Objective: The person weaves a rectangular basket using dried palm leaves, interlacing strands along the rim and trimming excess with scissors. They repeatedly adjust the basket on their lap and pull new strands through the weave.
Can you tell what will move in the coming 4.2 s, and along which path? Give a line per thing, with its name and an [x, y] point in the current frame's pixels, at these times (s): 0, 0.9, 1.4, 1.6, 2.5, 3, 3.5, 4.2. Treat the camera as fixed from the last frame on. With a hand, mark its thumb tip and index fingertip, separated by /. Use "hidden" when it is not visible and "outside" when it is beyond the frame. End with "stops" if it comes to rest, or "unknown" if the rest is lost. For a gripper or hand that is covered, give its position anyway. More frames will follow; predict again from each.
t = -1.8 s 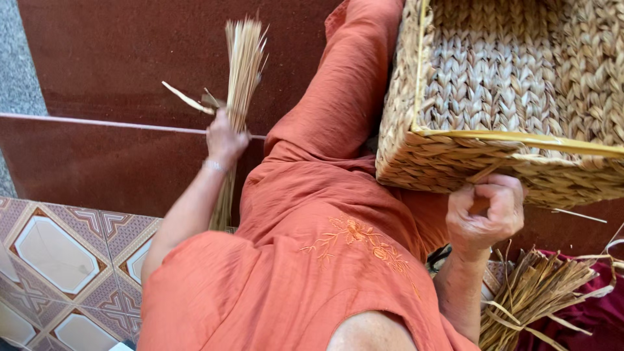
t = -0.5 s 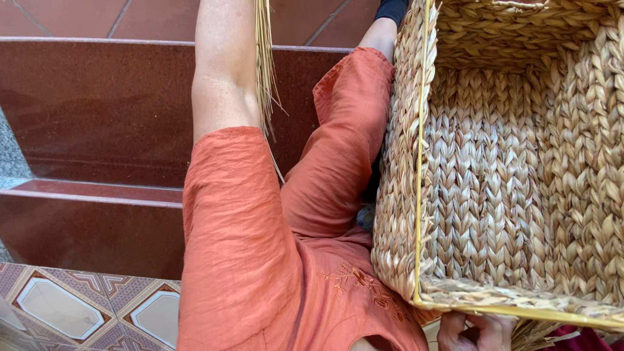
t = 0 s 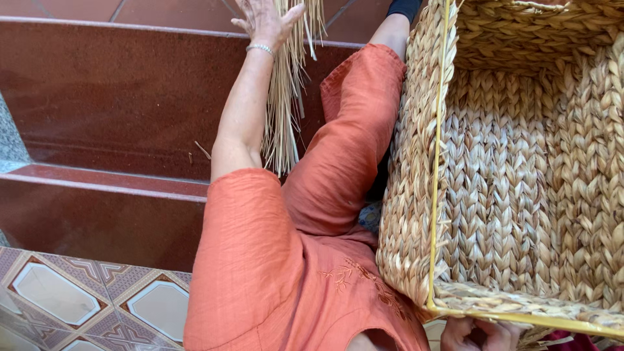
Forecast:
woven rectangular basket: [512, 171] [497, 251] [478, 237] [483, 249] [481, 244] [475, 245] [469, 244] [469, 247]
short dried leaf strand: hidden [445, 270] [430, 262] [450, 276] [453, 262] [448, 264] [442, 264] [440, 269]
right hand: [472, 303]/[475, 313] [454, 286]/[454, 278] [425, 268]/[420, 273] [445, 282]/[451, 280] [448, 269]/[454, 267] [418, 273]/[445, 284] [413, 267]/[439, 282] [433, 279]/[446, 293]

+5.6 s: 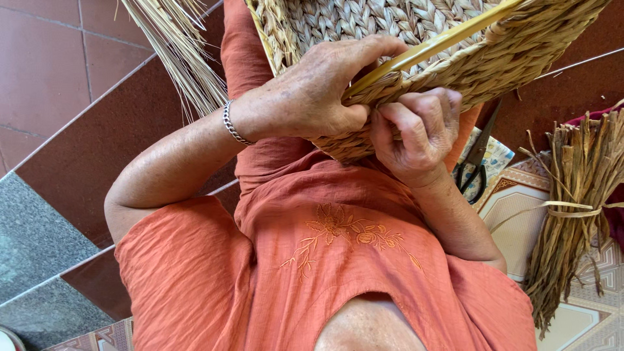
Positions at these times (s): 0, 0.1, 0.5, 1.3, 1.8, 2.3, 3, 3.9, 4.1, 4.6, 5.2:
woven rectangular basket: [414, 41] [415, 39] [414, 36] [405, 28] [387, 15] [366, 30] [371, 27] [371, 32] [366, 34] [361, 35] [356, 34]
long dried leaf strand: hidden hidden hidden hidden outside [523, 74] outside hidden hidden outside outside
left hand: [367, 107]/[399, 46] [370, 105]/[402, 45] [367, 102]/[397, 47] [354, 110]/[383, 50] [315, 90]/[343, 46] [315, 133]/[289, 118] [508, 88]/outside unknown
right hand: [381, 104]/[387, 109] [381, 100]/[394, 103] [378, 108]/[380, 98] [490, 82]/[541, 58] [465, 101]/[521, 65] [536, 100]/[500, 92] outside [541, 89]/[555, 66] [512, 68]/[550, 54] [452, 89]/[523, 59] [454, 90]/[515, 68]

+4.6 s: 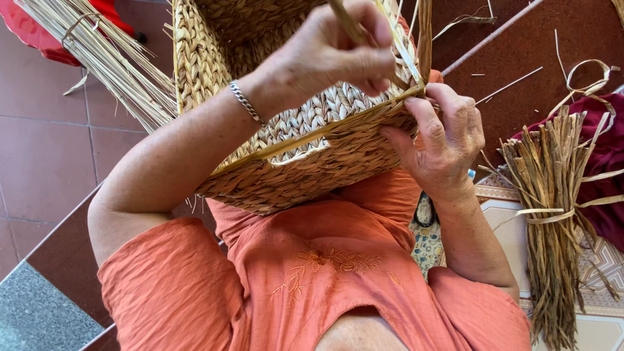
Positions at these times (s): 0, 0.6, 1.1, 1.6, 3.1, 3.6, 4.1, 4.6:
long dried leaf strand: [361, 34] [365, 41] [370, 40] [363, 41] [413, 150] [419, 138] [419, 136] [417, 121]
left hand: [388, 48]/[387, 50] [399, 80]/[396, 70] [403, 88]/[399, 75] [396, 87]/[406, 83] [401, 100]/[414, 87] [415, 71]/[424, 60] [415, 68]/[414, 56] [409, 96]/[401, 72]
right hand: [377, 124]/[411, 96] [379, 124]/[409, 103] [381, 125]/[411, 104] [409, 100]/[429, 97] [416, 238]/[417, 238] [438, 133]/[444, 120] [430, 87]/[439, 83] [419, 130]/[418, 138]

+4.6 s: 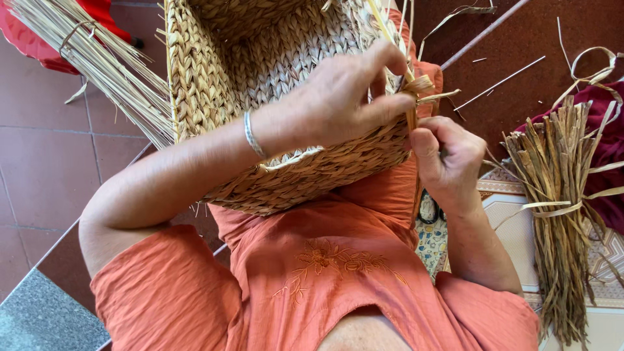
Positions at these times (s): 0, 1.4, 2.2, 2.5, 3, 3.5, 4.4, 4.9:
woven rectangular basket: [288, 98] [286, 98] [288, 93] [287, 88] [286, 87] [284, 88] [290, 83] [287, 78]
black scissors: [428, 205] [437, 178] [454, 181] [416, 162] [402, 156] [421, 146] [431, 215] [431, 215]
long dried leaf strand: [412, 122] [319, 187] [319, 187] [319, 187] [319, 187] [319, 187] [324, 179] [317, 179]
left hand: [404, 95]/[395, 70] [381, 141]/[393, 132] [401, 56]/[401, 57] [412, 49]/[418, 40] [429, 57]/[432, 43] [478, 40]/[487, 33] [349, 94]/[367, 67] [344, 126]/[360, 82]
right hand: [416, 129]/[416, 137] [433, 189]/[449, 179] [443, 188]/[452, 170] [391, 197]/[421, 148] [379, 179]/[414, 134] [405, 157]/[424, 133] [435, 138]/[440, 122] [389, 97]/[372, 88]

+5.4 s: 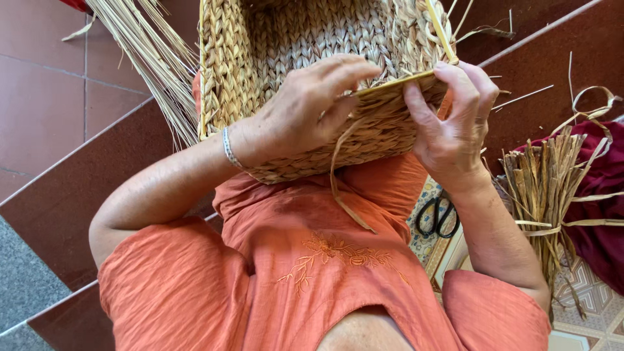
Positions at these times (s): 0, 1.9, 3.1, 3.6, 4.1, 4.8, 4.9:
long dried leaf strand: [334, 161] hidden hidden outside [432, 5] [436, 11] [440, 15]
right hand: [416, 96]/[404, 82] [449, 58]/[456, 54] [440, 72]/[461, 58] [435, 74]/[471, 60] [435, 76]/[465, 77] [438, 74]/[448, 77] [442, 86]/[450, 90]

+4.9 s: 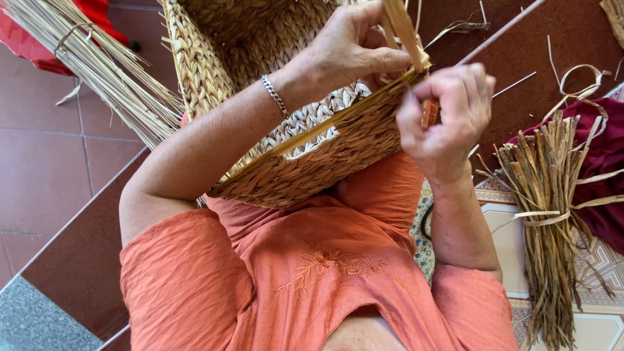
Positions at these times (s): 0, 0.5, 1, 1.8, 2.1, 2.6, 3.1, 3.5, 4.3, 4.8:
long dried leaf strand: [400, 27] [412, 130] [406, 117] [391, 145] [358, 43] [357, 44] [357, 45] [357, 45] [365, 43] [360, 47]
left hand: [403, 54]/[403, 43] [397, 67]/[408, 61] [411, 69]/[416, 59] [383, 105]/[411, 63] [377, 48]/[382, 41] unknown
right hand: [415, 94]/[423, 98] [433, 211]/[437, 212] [402, 183]/[408, 157] [384, 174]/[377, 175] [412, 92]/[419, 65] [387, 92]/[427, 53] [394, 95]/[429, 59] [392, 93]/[431, 57] [391, 96]/[437, 66] [391, 93]/[401, 92]

